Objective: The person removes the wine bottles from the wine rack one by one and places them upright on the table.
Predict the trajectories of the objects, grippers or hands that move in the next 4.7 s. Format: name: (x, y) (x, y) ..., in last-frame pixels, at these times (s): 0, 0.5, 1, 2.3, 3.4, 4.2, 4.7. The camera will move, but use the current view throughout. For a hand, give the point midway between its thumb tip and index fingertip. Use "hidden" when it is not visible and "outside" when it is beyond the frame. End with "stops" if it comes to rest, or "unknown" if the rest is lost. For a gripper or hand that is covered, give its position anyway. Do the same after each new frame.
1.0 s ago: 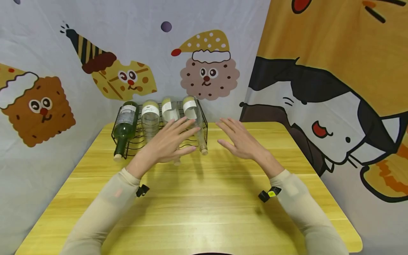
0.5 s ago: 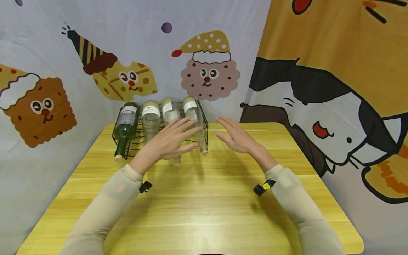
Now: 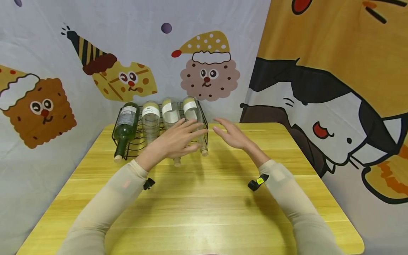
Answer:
left hand: (205, 137) (207, 145) (205, 147) (206, 149) (208, 150) (208, 146) (206, 135)
right hand: (214, 122) (211, 120) (209, 118) (207, 120) stops

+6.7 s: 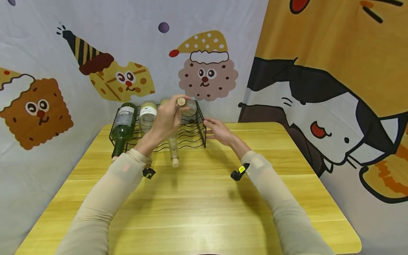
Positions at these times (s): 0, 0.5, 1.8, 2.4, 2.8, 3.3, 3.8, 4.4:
clear glass wine bottle with cork: (188, 108) (188, 108) (187, 114) (191, 128) (195, 136) (198, 144) (199, 149) (198, 153)
left hand: (189, 102) (189, 102) (185, 96) (189, 102) (192, 105) (199, 112) (202, 119) (204, 124)

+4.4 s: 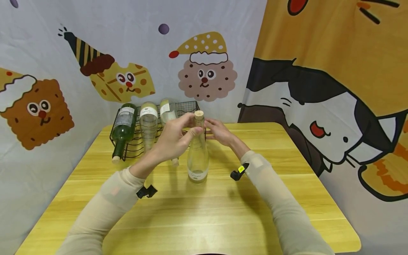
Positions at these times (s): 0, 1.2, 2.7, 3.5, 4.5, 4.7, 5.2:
left hand: (203, 124) (203, 119) (184, 108) (154, 105) (122, 106) (116, 107) (109, 115)

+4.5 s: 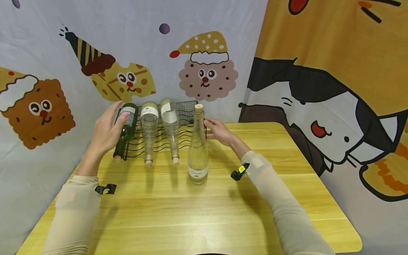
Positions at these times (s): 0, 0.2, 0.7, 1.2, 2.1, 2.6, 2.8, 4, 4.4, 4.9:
left hand: (123, 106) (117, 107) (110, 114) (109, 121) (110, 126) stops
right hand: (205, 119) (205, 119) (205, 119) (205, 119) (205, 120) (206, 120) (211, 119) (224, 114) (221, 115) (214, 117)

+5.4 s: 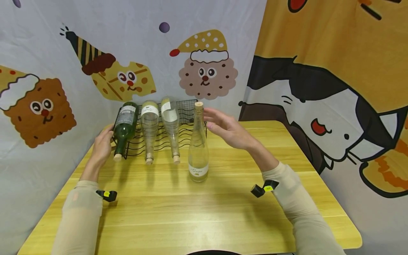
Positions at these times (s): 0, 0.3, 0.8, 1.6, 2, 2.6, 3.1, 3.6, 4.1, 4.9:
clear glass wine bottle with cork: (198, 149) (198, 149) (198, 149) (198, 150) (198, 150) (200, 146) (209, 145) (217, 141) (227, 136) (239, 128)
right hand: (205, 117) (200, 117) (195, 118) (194, 117) (195, 117) (197, 115) (207, 111) (218, 107) (231, 101) (245, 94)

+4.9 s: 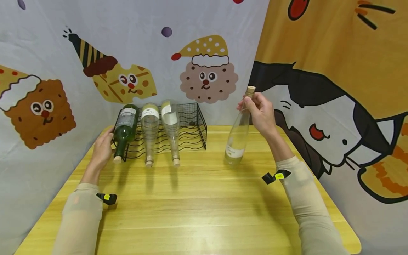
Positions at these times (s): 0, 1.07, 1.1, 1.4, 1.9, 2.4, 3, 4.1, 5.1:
clear glass wine bottle with cork: (239, 132) (249, 125) (249, 125) (251, 122) (253, 121) (257, 119) (263, 117) stops
right hand: (246, 98) (258, 91) (258, 91) (259, 90) (262, 88) (267, 87) (274, 86) stops

